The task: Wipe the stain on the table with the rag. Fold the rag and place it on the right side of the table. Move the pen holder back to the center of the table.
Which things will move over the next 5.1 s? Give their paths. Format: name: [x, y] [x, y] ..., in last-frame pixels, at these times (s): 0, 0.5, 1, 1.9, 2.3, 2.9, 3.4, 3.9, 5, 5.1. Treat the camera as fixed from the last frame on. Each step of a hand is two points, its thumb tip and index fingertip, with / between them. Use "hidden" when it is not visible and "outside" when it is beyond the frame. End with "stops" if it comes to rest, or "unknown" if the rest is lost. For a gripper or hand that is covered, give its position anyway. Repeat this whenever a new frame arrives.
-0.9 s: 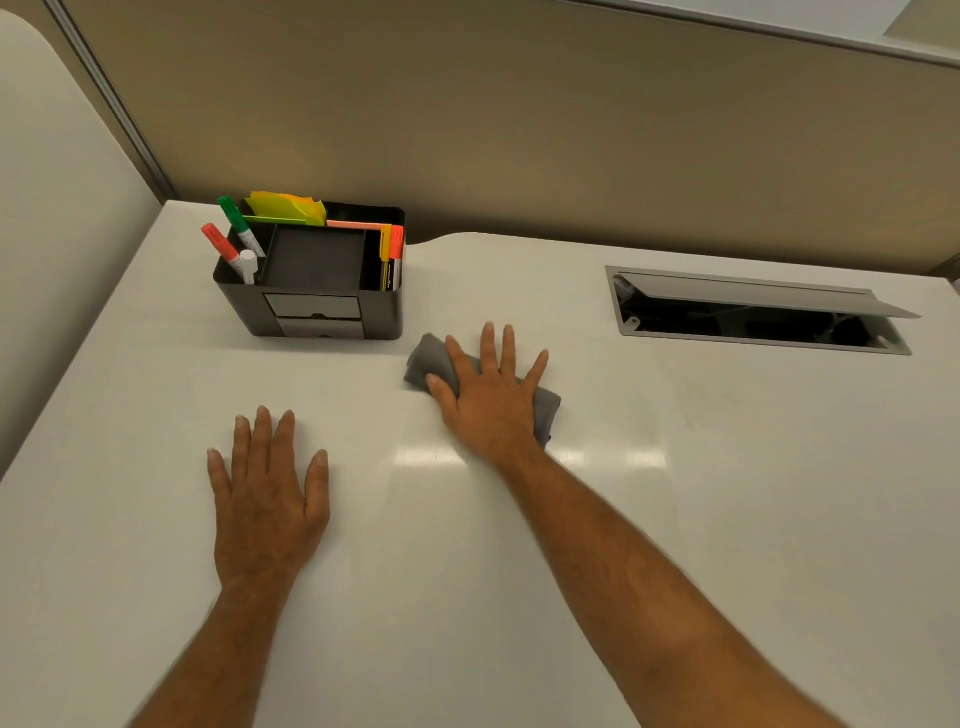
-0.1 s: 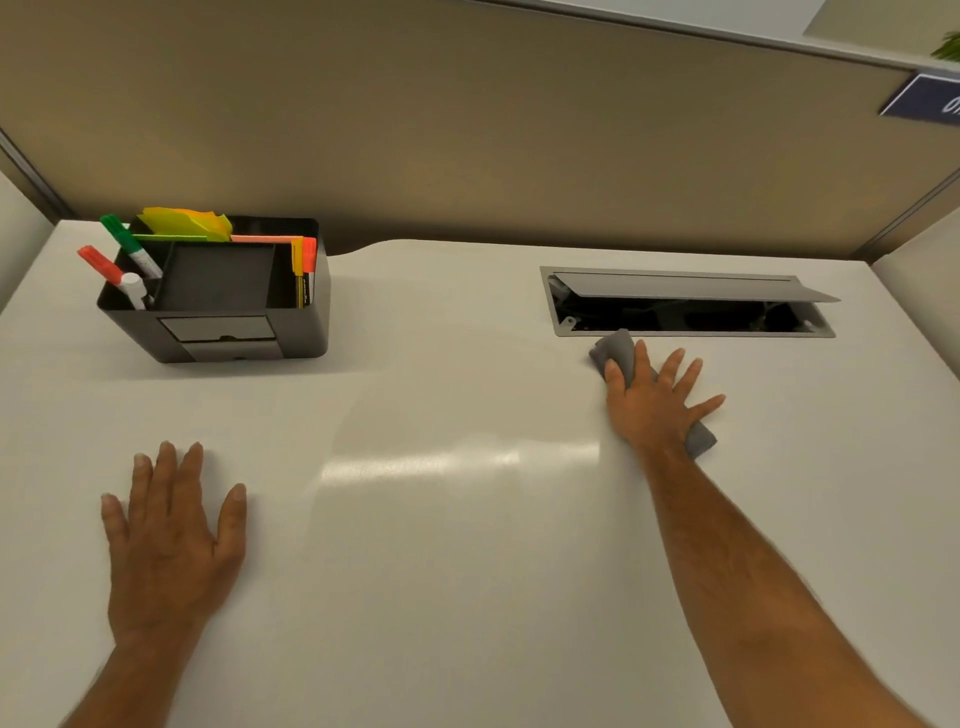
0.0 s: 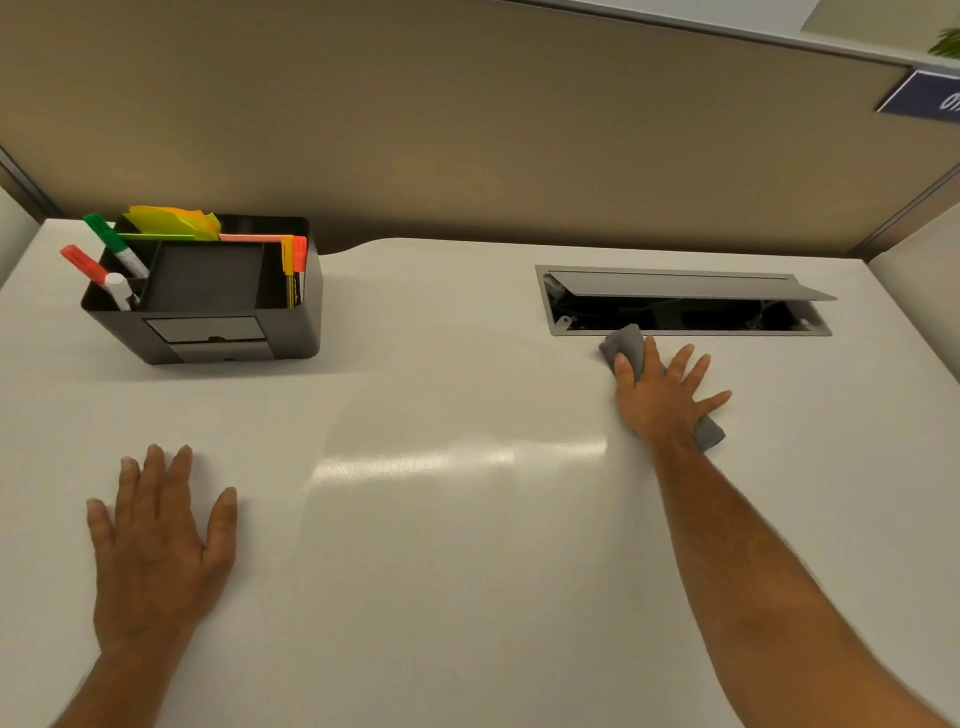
gray rag: [660, 386] [621, 406] [596, 465] [607, 490] [579, 456] [636, 406] [658, 373] [656, 375] [668, 373] [668, 373]
left hand: [224, 498]/[180, 459] [233, 500]/[190, 456] [526, 556]/[519, 521] [545, 406]/[597, 458] [562, 447]/[582, 413] [592, 420]/[596, 356] [630, 379]/[615, 322] [549, 357]/[531, 317] [37, 297]/[33, 292] [57, 302]/[54, 291]
right hand: [622, 360]/[655, 343] [585, 399]/[590, 363] [624, 391]/[582, 423] [563, 492]/[537, 428] [702, 404]/[629, 400] [700, 388]/[695, 365] [710, 347]/[708, 335] [704, 337]/[726, 323] [302, 283]/[337, 275] [296, 286]/[331, 282]

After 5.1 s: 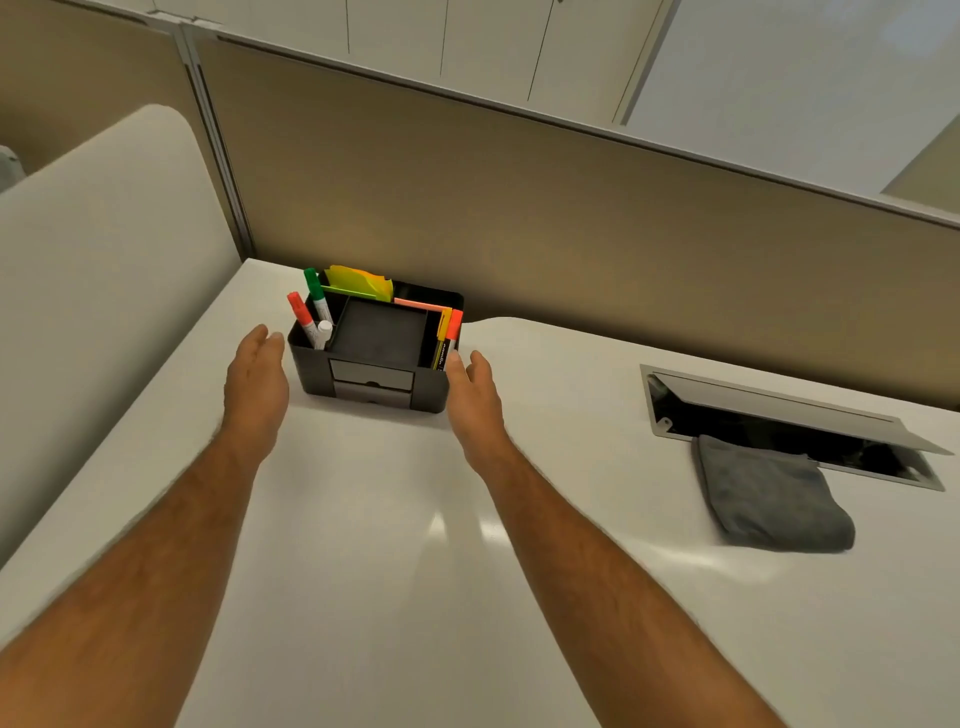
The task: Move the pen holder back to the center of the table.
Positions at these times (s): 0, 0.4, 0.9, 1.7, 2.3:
black pen holder with markers: [377, 348] [377, 348] [469, 351] [562, 388] [564, 386]
left hand: [274, 336]/[266, 324] [297, 335]/[309, 331] [399, 328]/[408, 331] [508, 373]/[509, 372] [519, 375]/[503, 369]
right hand: [453, 354]/[473, 353] [452, 365]/[449, 355] [546, 371]/[528, 364] [645, 415]/[632, 400] [649, 409]/[655, 399]

